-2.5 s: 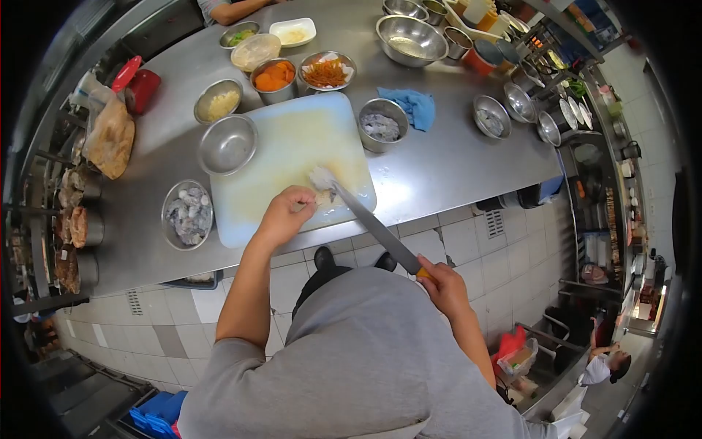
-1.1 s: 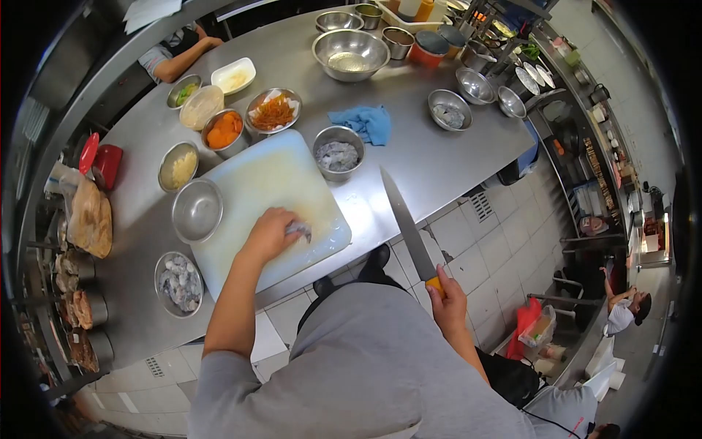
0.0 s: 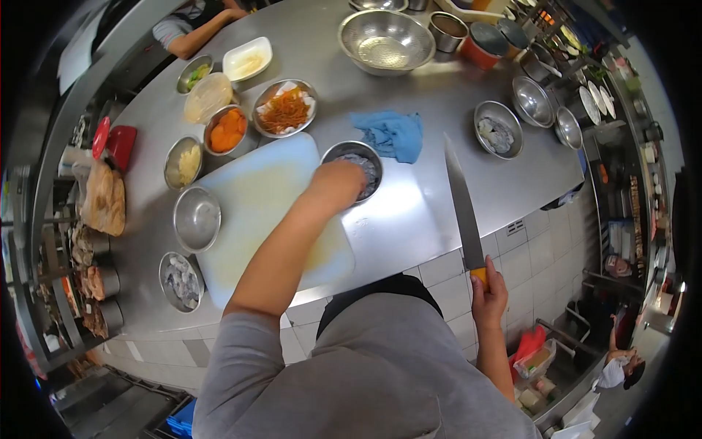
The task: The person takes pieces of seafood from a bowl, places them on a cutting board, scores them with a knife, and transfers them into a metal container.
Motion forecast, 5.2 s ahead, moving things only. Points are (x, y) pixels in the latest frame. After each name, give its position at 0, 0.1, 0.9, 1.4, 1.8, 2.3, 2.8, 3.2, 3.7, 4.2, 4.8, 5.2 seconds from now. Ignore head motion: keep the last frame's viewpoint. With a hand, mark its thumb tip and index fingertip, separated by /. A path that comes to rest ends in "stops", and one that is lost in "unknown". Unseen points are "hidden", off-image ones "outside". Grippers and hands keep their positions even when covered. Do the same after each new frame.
large knife with yellow handle: (467, 223) (456, 223) (335, 265) (351, 285) (362, 273) (367, 258) (358, 264) (363, 276) (370, 294) (382, 309) (391, 311) (402, 303)
raw peeled shrimp: hidden hidden hidden (168, 287) (297, 250) (322, 240) (318, 237) (317, 241) (311, 243) (306, 245) (311, 253) (308, 250)
left hand: (360, 189)/(359, 186) (348, 188)/(347, 186) (177, 276)/(174, 266) (180, 283)/(173, 278) (299, 256)/(289, 247) (317, 246)/(314, 232) (316, 245)/(313, 232) (313, 250)/(312, 234) (310, 246)/(303, 237) (306, 246)/(300, 239) (300, 252)/(296, 240) (308, 263)/(306, 255)
right hand: (474, 275)/(488, 254) (466, 276)/(480, 255) (368, 310)/(370, 290) (384, 322)/(388, 302) (392, 311)/(392, 288) (388, 287)/(388, 263) (385, 294)/(383, 272) (389, 301)/(385, 278) (398, 322)/(394, 299) (412, 331)/(405, 310) (424, 333)/(418, 314) (433, 327)/(429, 307)

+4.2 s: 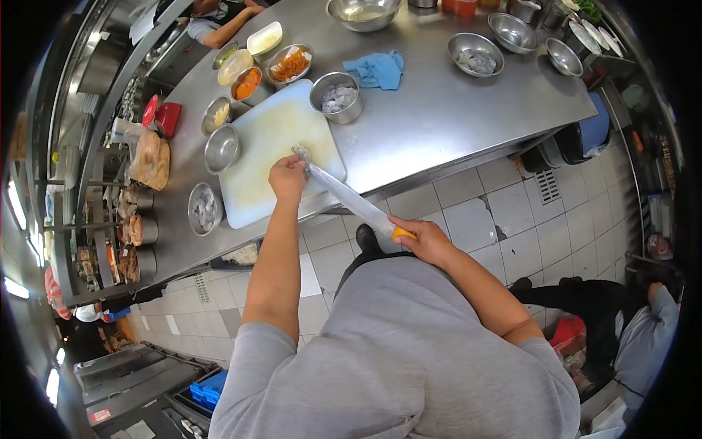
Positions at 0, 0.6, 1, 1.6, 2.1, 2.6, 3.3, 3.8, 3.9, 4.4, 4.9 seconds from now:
large knife with yellow handle: (363, 209) (371, 209) (383, 202) (357, 189) (353, 185) (352, 187) (345, 180) (352, 195) (354, 195) (366, 189) (338, 184)
left hand: (303, 160)/(299, 156) (294, 160)/(293, 151) (301, 170)/(300, 164) (302, 175)/(299, 170) (301, 182)/(298, 178) (292, 170)/(291, 171) (290, 170)/(290, 170) (273, 140)/(274, 141) (246, 131)/(247, 130) (218, 147)/(223, 141) (271, 161)/(269, 165)
right hand: (397, 237)/(389, 213) (409, 239)/(401, 216) (419, 233)/(412, 209) (392, 215)/(383, 192) (389, 210)/(381, 187) (387, 210)/(378, 188) (387, 208)/(378, 186) (396, 226)/(388, 203) (396, 229)/(386, 207) (394, 236)/(390, 211) (365, 225)/(363, 202)

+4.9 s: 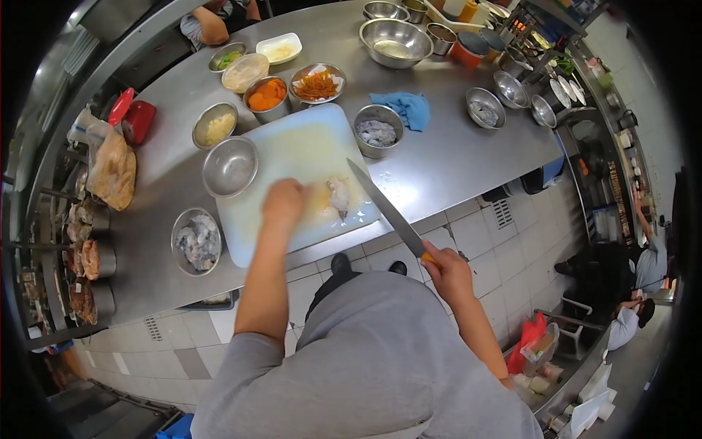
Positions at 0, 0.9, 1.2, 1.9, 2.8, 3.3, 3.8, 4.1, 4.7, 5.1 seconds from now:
large knife with yellow handle: (396, 222) (433, 228) (448, 236) (458, 229) (388, 216) (401, 214) (408, 220) (409, 221) (396, 208) (384, 212)
raw peeled shrimp: (339, 198) (348, 162) (361, 120) hidden hidden hidden hidden hidden hidden hidden
raw peeled shrimp: hidden hidden hidden hidden hidden (322, 177) (342, 181) (338, 186) (336, 202) (334, 207)
left hand: (311, 191)/(301, 195) (348, 156)/(346, 152) (358, 107)/(356, 104) (326, 161)/(323, 152) (195, 248)/(186, 237) (334, 178)/(321, 162) (346, 183)/(338, 169) (338, 199)/(328, 179) (339, 205)/(334, 194) (336, 212)/(329, 201)
right hand: (426, 260)/(426, 239) (452, 275)/(458, 255) (462, 283)/(471, 264) (466, 272)/(476, 255) (427, 250)/(427, 227) (435, 247)/(435, 225) (437, 251)/(436, 230) (437, 249)/(435, 228) (434, 234)/(425, 215) (439, 234)/(413, 216)

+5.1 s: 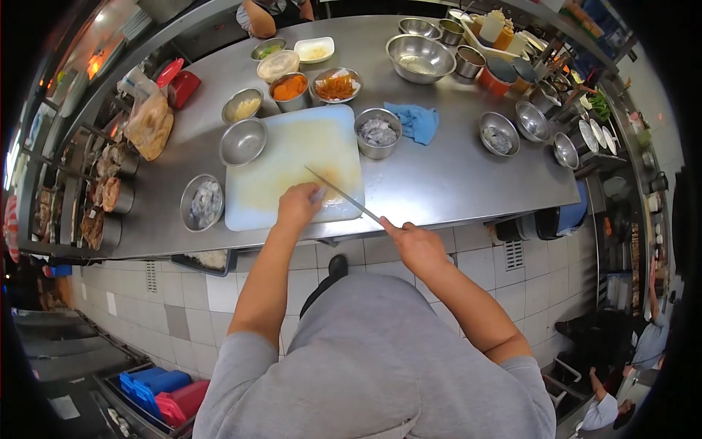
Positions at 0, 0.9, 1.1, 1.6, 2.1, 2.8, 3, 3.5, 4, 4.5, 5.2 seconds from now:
large knife with yellow handle: (358, 205) (362, 209) (347, 218) (261, 158) (281, 155) (357, 193) (364, 193) (356, 195) (359, 209) (367, 234) (374, 245)
raw peeled shrimp: (319, 194) hidden hidden (283, 203) (283, 203) (324, 167) (328, 171) (328, 173) (327, 172) (323, 179) (321, 177)
left hand: (319, 199)/(315, 187) (341, 197)/(308, 179) (340, 197)/(308, 179) (247, 147)/(230, 144) (252, 149)/(241, 148) (329, 171)/(323, 165) (326, 171)/(325, 159) (329, 173)/(329, 164) (325, 178)/(326, 166) (321, 181)/(320, 168) (317, 171)/(311, 162)
right hand: (408, 240)/(385, 216) (387, 243)/(388, 223) (374, 250)/(375, 231) (291, 182)/(284, 157) (298, 184)/(307, 164) (374, 233)/(380, 211) (379, 234)/(385, 211) (372, 229)/(374, 208) (381, 245)/(381, 222) (392, 271)/(390, 247) (406, 283)/(402, 259)

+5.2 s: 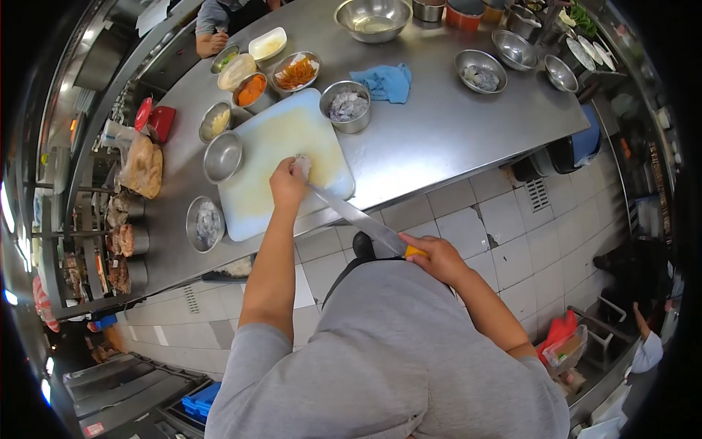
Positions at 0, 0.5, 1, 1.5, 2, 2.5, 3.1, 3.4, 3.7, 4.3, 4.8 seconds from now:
large knife with yellow handle: (367, 224) (362, 209) (356, 207) (355, 209) (355, 209) (352, 208) (350, 210) (349, 208) (372, 195) (422, 217) (418, 211)
raw peeled shrimp: (303, 168) (296, 166) (298, 168) (297, 166) (296, 168) (300, 169) (295, 170) (295, 170) (300, 166) (338, 102) hidden
left hand: (297, 163)/(289, 156) (288, 165)/(284, 155) (287, 158)/(285, 152) (298, 154)/(295, 142) (290, 152)/(292, 144) (298, 155)/(299, 146) (220, 155)/(220, 152) (248, 160)/(244, 153) (303, 173)/(292, 160) (339, 103)/(336, 89) (350, 113)/(356, 106)
right hand: (410, 256)/(401, 232) (404, 243)/(396, 217) (398, 244)/(390, 218) (396, 246)/(388, 220) (393, 247)/(387, 221) (391, 247)/(386, 221) (388, 250)/(383, 223) (388, 250)/(381, 224) (400, 247)/(400, 221) (431, 271)/(442, 247) (431, 266)/(438, 241)

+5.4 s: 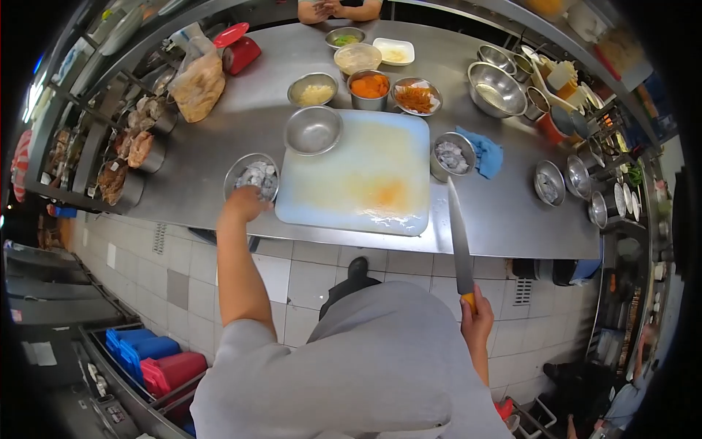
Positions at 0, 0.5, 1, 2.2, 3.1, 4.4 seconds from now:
large knife with yellow handle: (462, 250) (446, 258) (474, 269) (447, 268) (446, 327) (457, 330)
raw peeled shrimp: hidden (279, 187) (412, 196) (402, 199) (397, 203) (391, 197)
left hand: (264, 199)/(257, 189) (294, 190)/(290, 188) (414, 199)/(418, 176) (400, 204)/(407, 190) (402, 211)/(403, 197) (399, 201)/(393, 193)
right hand: (465, 300)/(475, 282) (457, 292)/(466, 270) (463, 311)/(480, 291) (447, 304)/(456, 283) (438, 360)/(450, 342) (454, 360)/(463, 342)

